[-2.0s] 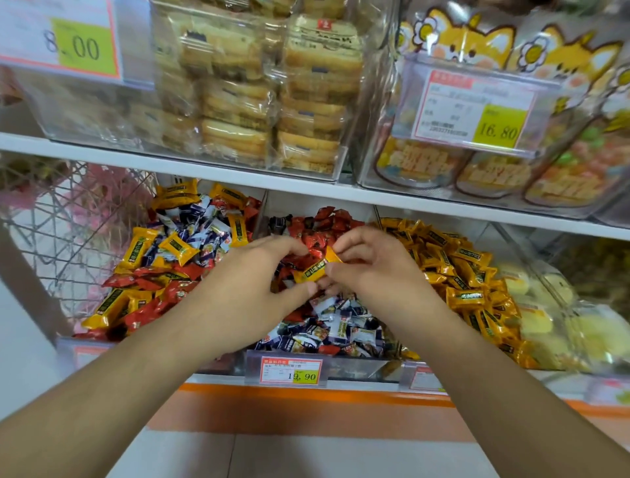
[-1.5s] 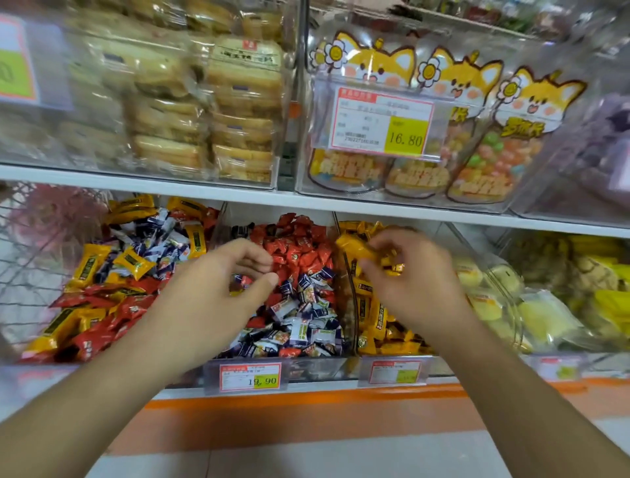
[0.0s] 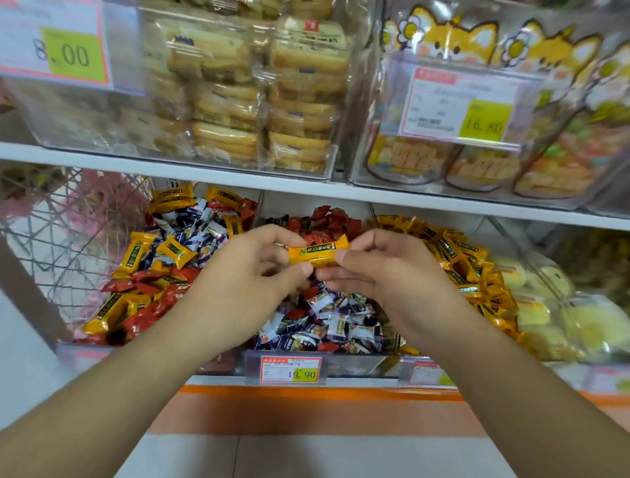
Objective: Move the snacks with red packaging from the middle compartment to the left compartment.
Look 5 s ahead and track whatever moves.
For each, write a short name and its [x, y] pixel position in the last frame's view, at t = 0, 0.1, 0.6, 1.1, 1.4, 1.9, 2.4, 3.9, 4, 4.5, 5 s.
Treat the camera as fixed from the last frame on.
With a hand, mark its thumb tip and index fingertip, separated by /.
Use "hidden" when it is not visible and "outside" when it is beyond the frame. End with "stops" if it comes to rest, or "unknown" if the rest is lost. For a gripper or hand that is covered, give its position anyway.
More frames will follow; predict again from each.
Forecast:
yellow wrapped candy: [318, 252] [328, 259] [451, 242] hidden hidden hidden hidden hidden hidden hidden hidden
yellow wrapped candy: hidden hidden hidden hidden hidden [308, 257] [356, 284] hidden hidden hidden hidden
yellow wrapped candy: hidden hidden hidden hidden hidden hidden hidden hidden hidden [262, 328] [271, 317]
left hand: [310, 264]/[310, 248] [318, 271]/[317, 257] [277, 265]/[282, 226] [259, 268]/[255, 224] [259, 267]/[255, 224] [290, 268]/[290, 236] [355, 288]/[353, 291] [265, 282]/[267, 236] stops
right hand: [336, 254]/[348, 254] [338, 275]/[347, 243] [436, 244]/[450, 223] [287, 293]/[281, 293] [280, 295]/[274, 297] [331, 242]/[326, 246] [363, 295]/[365, 277] [269, 323]/[257, 325] [274, 322]/[262, 319] [288, 317]/[267, 315] [293, 301]/[284, 299]

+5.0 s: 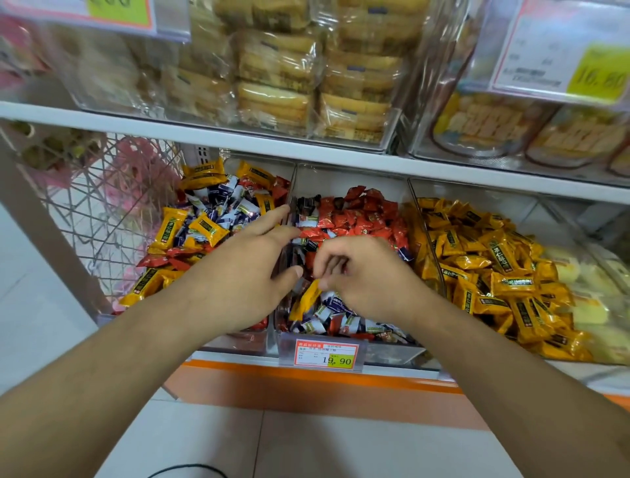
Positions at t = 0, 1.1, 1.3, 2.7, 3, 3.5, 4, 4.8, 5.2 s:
yellow wrapped candy: hidden hidden hidden [389, 328] [391, 330] [402, 252] hidden hidden hidden
left hand: [305, 267]/[306, 220] [414, 312]/[432, 285] [416, 335]/[422, 314] [379, 322]/[398, 315] [388, 331]/[404, 323] [396, 239]/[397, 236] [365, 239]/[374, 233] [174, 243]/[195, 204] [197, 244]/[215, 218]
right hand: [328, 284]/[320, 282] [463, 247]/[457, 219] [422, 278]/[413, 273] [426, 274]/[419, 279] [426, 273]/[418, 277] [414, 266]/[410, 228] [487, 241]/[503, 207] [289, 236]/[285, 199] [262, 238]/[251, 190]

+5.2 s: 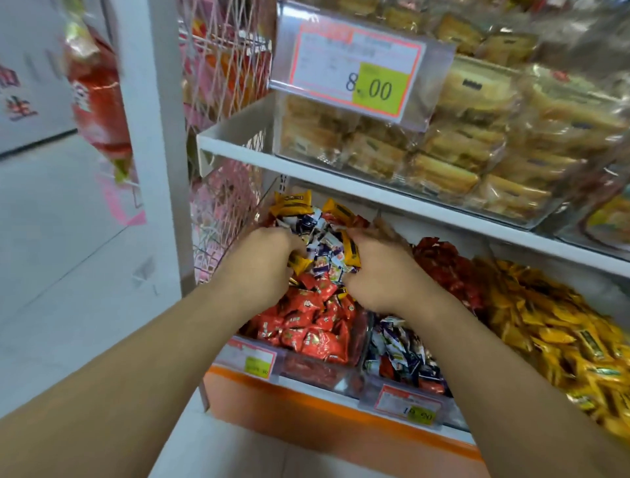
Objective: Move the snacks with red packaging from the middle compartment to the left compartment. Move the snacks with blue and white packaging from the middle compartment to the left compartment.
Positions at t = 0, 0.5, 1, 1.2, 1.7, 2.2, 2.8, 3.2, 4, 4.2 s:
yellow wrapped candy: [299, 262] [328, 238] [443, 314] [517, 322] hidden hidden hidden hidden hidden hidden
yellow wrapped candy: [350, 249] [372, 244] [468, 311] [545, 309] hidden hidden hidden hidden hidden hidden
yellow wrapped candy: [292, 198] [292, 198] [292, 198] [292, 198] [292, 198] [292, 198] [287, 211] [315, 211] [587, 315] hidden
yellow wrapped candy: [291, 210] [291, 210] [291, 210] [291, 210] [291, 210] [291, 210] hidden hidden [464, 320] [485, 321]
left hand: [288, 269]/[307, 247] [334, 248]/[325, 230] [452, 329]/[473, 292] [524, 358]/[536, 292] [474, 320]/[474, 288] [291, 253]/[269, 204] [288, 254]/[252, 201] [302, 246]/[300, 200] [522, 342]/[524, 325] [560, 346]/[547, 329]
right hand: [351, 274]/[343, 227] [364, 242]/[359, 232] [454, 317]/[456, 320] [550, 313]/[547, 325] [537, 302]/[538, 269] [356, 257]/[353, 226] [275, 216]/[272, 207] [312, 215]/[317, 204] [595, 328]/[588, 293] [548, 362]/[542, 333]

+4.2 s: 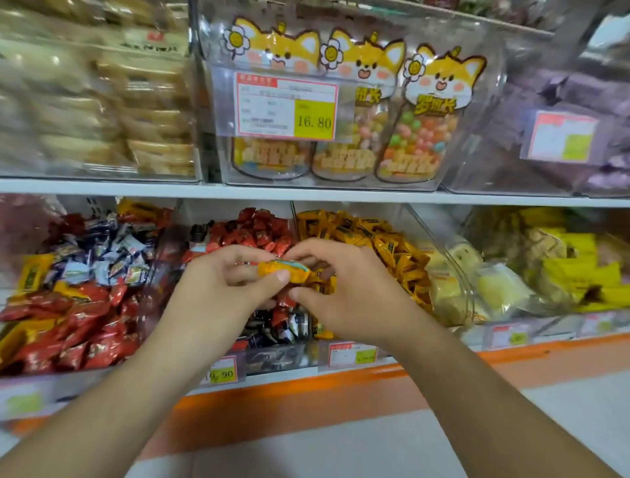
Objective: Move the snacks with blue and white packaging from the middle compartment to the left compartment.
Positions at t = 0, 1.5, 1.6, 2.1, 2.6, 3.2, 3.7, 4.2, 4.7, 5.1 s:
yellow wrapped candy: [139, 210] [135, 214] [124, 221] [221, 280] hidden hidden hidden hidden hidden hidden
yellow wrapped candy: [33, 275] [33, 275] [33, 275] [33, 275] [33, 275] [33, 275] [36, 277] outside outside outside
left hand: [285, 274]/[280, 263] [115, 216]/[127, 210] [112, 228]/[121, 215] [214, 299]/[208, 264] [183, 283]/[186, 243] [13, 313]/outside [15, 344]/outside outside outside outside
right hand: [293, 289]/[284, 267] [147, 290]/[123, 267] [151, 289]/[130, 258] [230, 295]/[233, 280] [329, 233]/[343, 212] [110, 285]/[107, 246] [20, 295]/[19, 261] outside [57, 291]/[44, 282] [83, 281]/[64, 298]

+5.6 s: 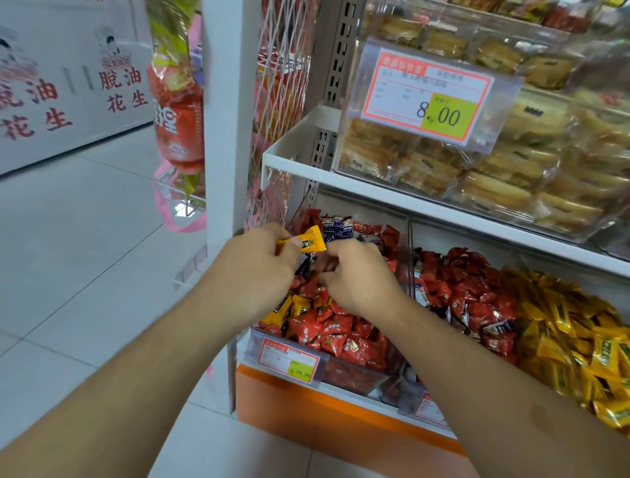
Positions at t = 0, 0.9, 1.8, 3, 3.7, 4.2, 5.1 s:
yellow wrapped candy: [304, 242] [506, 335] hidden hidden hidden hidden hidden
yellow wrapped candy: hidden hidden [401, 310] [388, 302] [413, 282] [618, 317] hidden
left hand: [301, 235]/[302, 251] [519, 357]/[520, 356] [336, 292]/[354, 281] [381, 300]/[390, 283] [401, 272]/[395, 265] [442, 310]/[443, 303] [365, 312]/[367, 301]
right hand: [324, 275]/[322, 274] [521, 339]/[521, 321] [494, 316]/[487, 272] [405, 318]/[398, 286] [420, 307]/[420, 267] [593, 316]/[599, 294] [400, 312]/[388, 280]

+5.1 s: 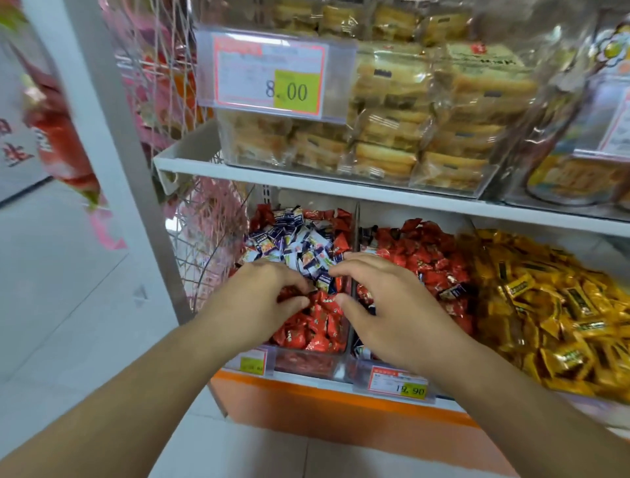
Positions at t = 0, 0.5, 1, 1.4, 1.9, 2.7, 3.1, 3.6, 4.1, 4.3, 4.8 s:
yellow wrapped candy: hidden hidden [302, 268] [398, 287] hidden hidden hidden hidden hidden hidden hidden
yellow wrapped candy: hidden hidden hidden hidden hidden [252, 301] [252, 304] [249, 261] [217, 264] [229, 254] [382, 276]
yellow wrapped candy: hidden hidden hidden hidden hidden hidden hidden hidden hidden [274, 263] [403, 300]
left hand: [311, 298]/[313, 287] [306, 300]/[317, 290] [292, 255]/[291, 257] [369, 271]/[364, 273] [328, 267]/[328, 263] [242, 336]/[207, 243] [243, 331]/[206, 241] [252, 273]/[250, 230] [220, 272]/[221, 266] [236, 264]/[232, 260] [389, 286]/[391, 280]
right hand: [337, 293]/[326, 263] [346, 295]/[334, 271] [348, 293]/[336, 261] [394, 292]/[391, 274] [520, 260]/[533, 244] [251, 295]/[239, 280] [260, 297]/[249, 288] [270, 258]/[262, 255] [263, 288]/[256, 289] [279, 248]/[273, 250] [401, 287]/[395, 261]

